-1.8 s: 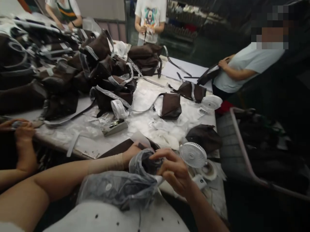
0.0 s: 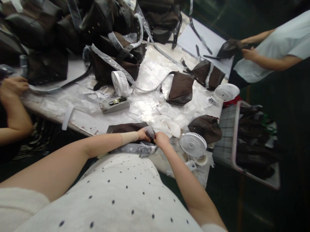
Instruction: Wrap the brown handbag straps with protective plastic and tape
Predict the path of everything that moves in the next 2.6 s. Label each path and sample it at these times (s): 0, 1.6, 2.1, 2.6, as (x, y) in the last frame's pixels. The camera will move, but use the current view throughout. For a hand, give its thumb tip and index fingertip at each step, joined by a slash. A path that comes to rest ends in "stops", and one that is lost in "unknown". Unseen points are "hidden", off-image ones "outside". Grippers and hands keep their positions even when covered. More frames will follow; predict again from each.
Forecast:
brown handbag with plastic-wrapped strap: (130, 137) (142, 129) (131, 135) (131, 135)
right hand: (156, 139)/(155, 139) (149, 141)/(149, 136) (158, 142)/(157, 139) (155, 141)/(155, 141)

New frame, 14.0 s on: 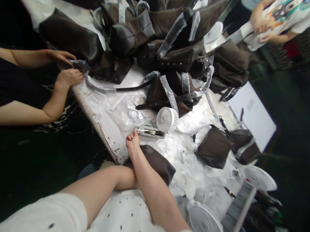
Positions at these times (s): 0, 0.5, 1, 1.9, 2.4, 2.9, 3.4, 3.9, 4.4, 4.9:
brown handbag with plastic-wrapped strap: (154, 166) (150, 165) (147, 164) (152, 197) outside outside outside outside outside outside
right hand: (134, 129)/(135, 135) (126, 129)/(129, 132) (181, 187)/(181, 184) (182, 178)/(194, 166) outside/(210, 223) outside outside outside outside outside

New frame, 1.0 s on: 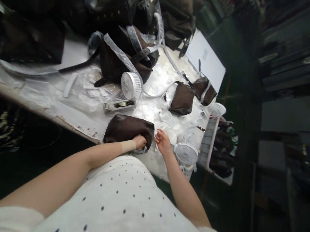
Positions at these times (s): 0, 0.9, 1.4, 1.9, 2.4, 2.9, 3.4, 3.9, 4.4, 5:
brown handbag with plastic-wrapped strap: (129, 132) (133, 147) (142, 173) (139, 171) (144, 166) (154, 170) (153, 168) (155, 170) (152, 173) (153, 174)
left hand: (147, 146)/(146, 147) (163, 148)/(161, 148) (168, 176)/(172, 176) (165, 174)/(164, 176) (163, 166)/(164, 168) (163, 163)/(167, 164) (166, 163)/(168, 163) (170, 166)/(170, 165) (170, 167)/(168, 166) (169, 167)/(168, 167)
right hand: (156, 132)/(157, 131) (155, 125)/(165, 115) (175, 153)/(181, 143) (181, 183)/(186, 175) (188, 169)/(186, 164) (179, 166)/(178, 164) (173, 165)/(173, 162) (172, 166)/(171, 164) (169, 165)/(168, 164) (170, 167)/(170, 165)

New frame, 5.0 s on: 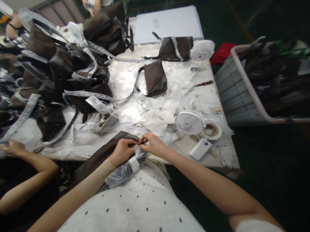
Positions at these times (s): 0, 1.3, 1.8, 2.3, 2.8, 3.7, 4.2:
brown handbag with plastic-wrapped strap: (111, 160) (117, 160) (122, 161) (121, 163) (118, 162) (114, 162) (115, 162)
right hand: (142, 147)/(140, 145) (140, 144)/(140, 143) (142, 146)/(142, 145) (142, 146)/(142, 145) (145, 128)/(147, 127) (145, 151)/(145, 149) (143, 146)/(139, 146)

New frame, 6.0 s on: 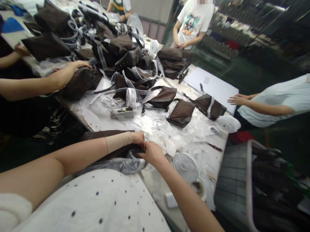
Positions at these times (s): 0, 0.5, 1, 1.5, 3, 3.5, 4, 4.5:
brown handbag with plastic-wrapped strap: (112, 148) (113, 148) (113, 149) (114, 148) hidden hidden (106, 146) (110, 151)
right hand: (136, 154)/(144, 149) (143, 152)/(141, 148) (145, 151)/(142, 145) (146, 148)/(146, 149) unknown

